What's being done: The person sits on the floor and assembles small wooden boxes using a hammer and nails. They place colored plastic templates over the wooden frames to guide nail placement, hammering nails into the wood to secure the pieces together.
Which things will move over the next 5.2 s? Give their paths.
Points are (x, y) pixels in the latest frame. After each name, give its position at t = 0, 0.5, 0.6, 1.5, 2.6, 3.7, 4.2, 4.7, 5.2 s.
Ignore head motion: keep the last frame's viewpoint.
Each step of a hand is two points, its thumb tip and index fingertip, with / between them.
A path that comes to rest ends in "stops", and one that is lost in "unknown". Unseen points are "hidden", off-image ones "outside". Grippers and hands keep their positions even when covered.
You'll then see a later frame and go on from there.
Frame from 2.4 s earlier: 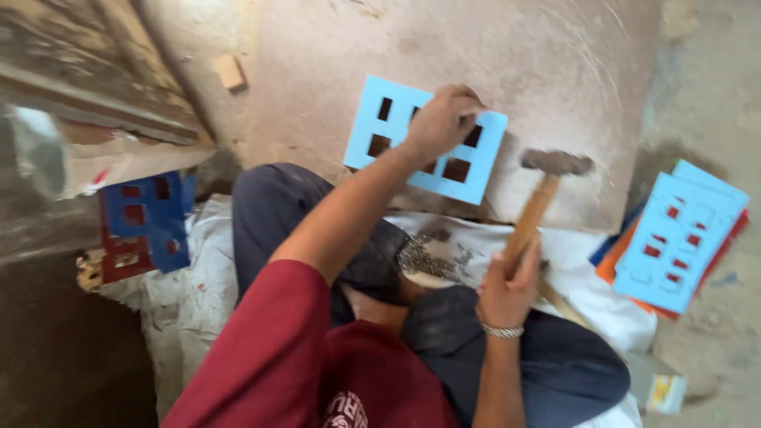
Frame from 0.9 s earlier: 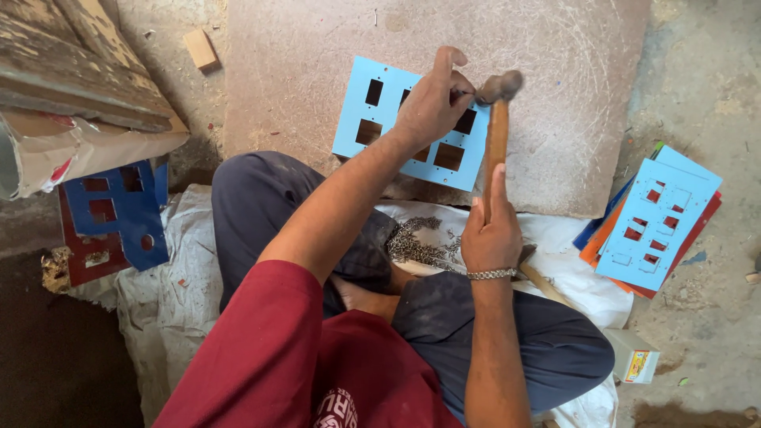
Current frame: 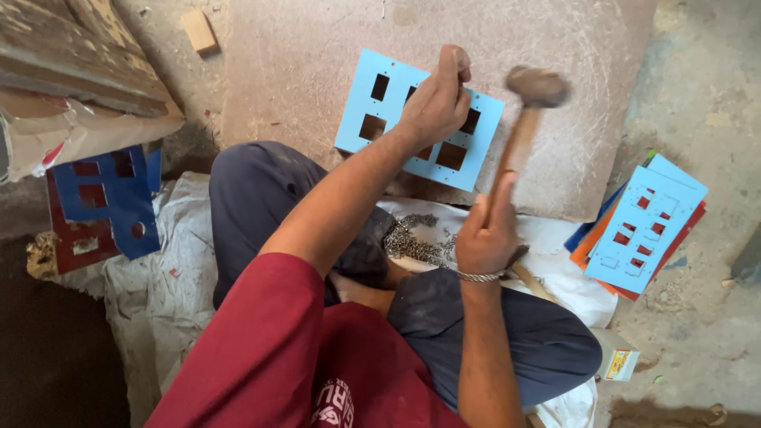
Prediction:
ball-peen hammer with wooden handle: (521, 133) (518, 211) (516, 203) (512, 220) (525, 210) (528, 211) (531, 215) (539, 211) (517, 206)
left hand: (460, 91)/(461, 70) (478, 85)/(472, 62) (472, 143)/(460, 125) (412, 243)/(416, 240) (461, 128)/(468, 118) (420, 235)/(421, 234) (405, 64)/(404, 60) (414, 51)/(408, 60) (410, 56)/(417, 55)
right hand: (484, 196)/(514, 169) (489, 235)/(520, 215) (493, 233)/(519, 211) (491, 243)/(518, 221) (495, 237)/(526, 217) (502, 234)/(531, 214) (509, 238)/(538, 217) (520, 232)/(538, 209) (472, 249)/(521, 223)

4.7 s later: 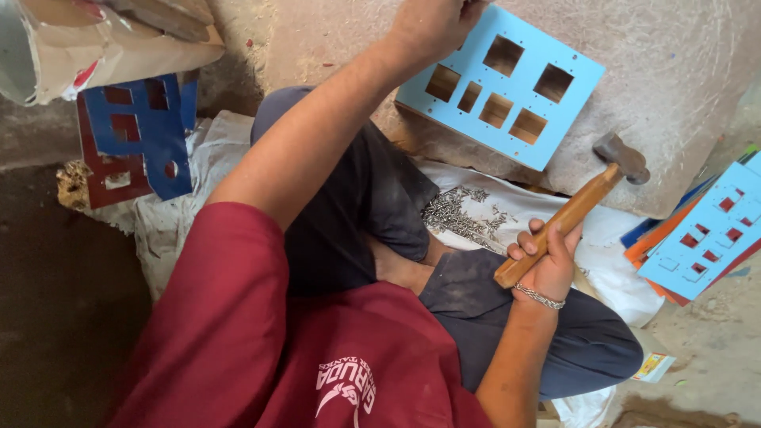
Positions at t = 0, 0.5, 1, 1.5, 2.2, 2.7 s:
ball-peen hammer with wooden handle: (583, 204) (566, 197) (532, 81) (516, 62) (529, 73) (535, 67)
left hand: outside/(470, 8) (474, 3)/(483, 3) (474, 6)/(483, 1) (479, 7)/outside (479, 8)/outside outside
right hand: (558, 224)/(580, 202) (507, 237)/(564, 215) (492, 157)/(538, 111) (487, 138)/(526, 86) (494, 149)/(537, 100) (496, 151)/(540, 100)

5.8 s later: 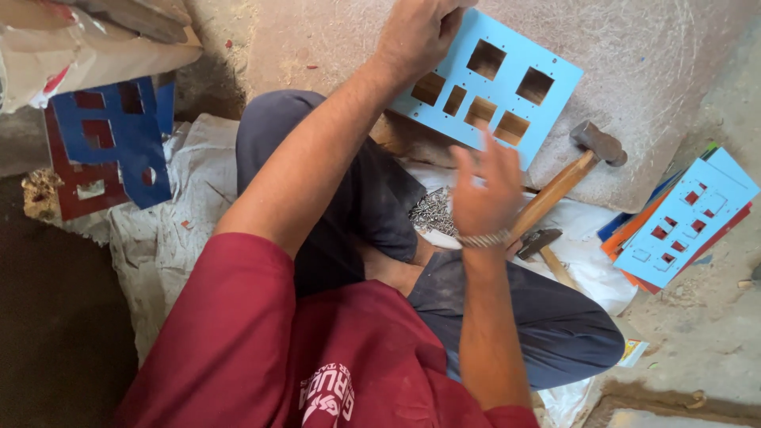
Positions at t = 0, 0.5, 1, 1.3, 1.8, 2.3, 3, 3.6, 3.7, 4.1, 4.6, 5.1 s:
ball-peen hammer with wooden handle: (564, 184) (571, 193) (526, 128) (489, 73) (505, 63) (492, 66) (551, 60) (482, 60) (503, 83) (553, 187) (423, 251) (557, 54)
wooden box with light blue cut-out panel: (485, 88) (485, 88) (485, 88) (485, 88) (485, 88) (485, 88) (485, 88) (485, 88) (485, 88) (485, 92) (455, 58) (453, 37)
left hand: (460, 10)/(464, 6) (465, 13)/(461, 12) (460, 10)/outside (458, 12)/outside (462, 12)/outside (462, 11)/outside (451, 10)/outside (450, 5)/outside (448, 4)/outside (427, 69)/(402, 35) outside outside
right hand: (461, 155)/(485, 133) (547, 207)/(546, 196) (494, 184)/(551, 151) (468, 143)/(507, 95) (472, 136)/(512, 87) (472, 140)/(509, 90) (487, 141)/(520, 102) (462, 136)/(498, 85) (474, 150)/(515, 111) (513, 206)/(563, 189) (407, 281)/(435, 240) (512, 117)/(561, 71)

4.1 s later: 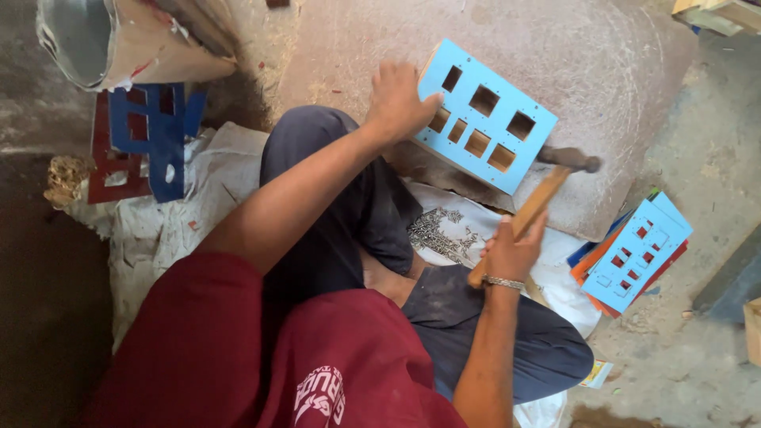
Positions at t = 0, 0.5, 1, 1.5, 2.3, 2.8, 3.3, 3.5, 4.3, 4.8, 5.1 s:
ball-peen hammer with wooden handle: (537, 202) (421, 251) (542, 89) (474, 203) (584, 198) (692, 136) (555, 213) (511, 242) (675, 111) (579, 84) (527, 204)
wooden box with light blue cut-out panel: (483, 118) (459, 89) (459, 70) (462, 75) (495, 29) (488, 45) (501, 58) (496, 39) (502, 28) (495, 33) (484, 49)
left hand: (434, 97)/(414, 67) (473, 32)/outside (472, 31)/outside (469, 49)/(430, 26) (491, 55)/(535, 20) (502, 71)/(519, 16) (502, 79)/outside (437, 51)/outside (514, 44)/outside (506, 47)/outside (509, 61)/outside
right hand: (502, 218)/(545, 207) (407, 280)/(433, 246) (506, 137)/(547, 102) (451, 231)/(485, 205) (529, 243)/(581, 217) (601, 190)/(694, 171) (515, 236)/(565, 213) (485, 256)/(523, 236) (572, 190)/(646, 159) (535, 158)/(585, 105) (492, 236)/(541, 205)

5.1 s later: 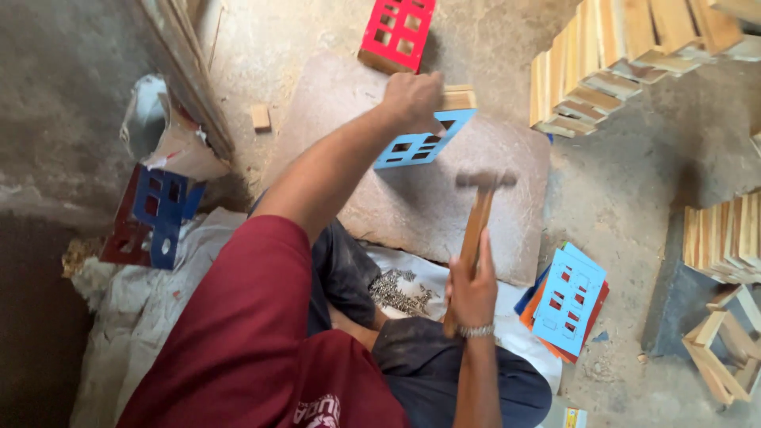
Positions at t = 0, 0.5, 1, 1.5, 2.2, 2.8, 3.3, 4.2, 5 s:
ball-peen hammer with wooden handle: (476, 232) (479, 263) (481, 261) (485, 260) (496, 249) (474, 212) (473, 141) (480, 131) (475, 204)
wooden box with light blue cut-out panel: (422, 128) (395, 149) (404, 146) stops
left hand: (440, 132)/(430, 87) (370, 136)/(346, 136) (392, 275)/(396, 271) (407, 269)/(410, 271) (443, 116)/(448, 114) (442, 118)/(446, 116) (441, 118)/(440, 92) (441, 121)/(435, 91) (446, 126)/(443, 126)
right hand: (454, 261)/(487, 231) (468, 273)/(486, 257) (469, 273)/(488, 257) (472, 272)/(492, 256) (483, 260)/(500, 250) (454, 243)/(480, 220) (454, 181)/(476, 151) (461, 176)/(483, 146) (454, 230)/(481, 207)

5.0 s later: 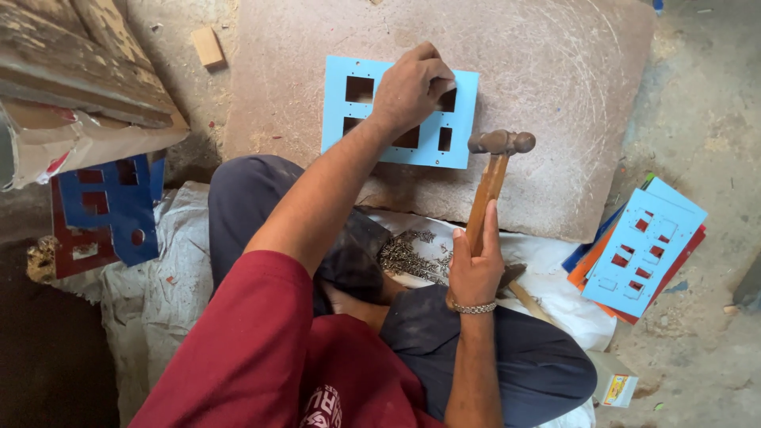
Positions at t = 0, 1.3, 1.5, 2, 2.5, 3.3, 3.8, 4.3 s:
ball-peen hammer with wooden handle: (486, 196) (492, 215) (487, 213) (485, 141) (474, 103) (504, 95) (478, 98) (473, 148)
left hand: (449, 82)/(446, 82) (446, 69)/(450, 67) (446, 70)/(451, 68) (443, 69)/(452, 58) (443, 69)/(435, 25) (429, 69)/(426, 21) (425, 65)/(429, 27) (426, 67)/(427, 30)
right hand: (457, 231)/(494, 199) (462, 240)/(500, 215) (457, 243)/(495, 217) (458, 196)/(490, 159) (453, 162)/(479, 118) (474, 164)/(504, 129) (455, 159)/(481, 119) (451, 197)/(490, 163)

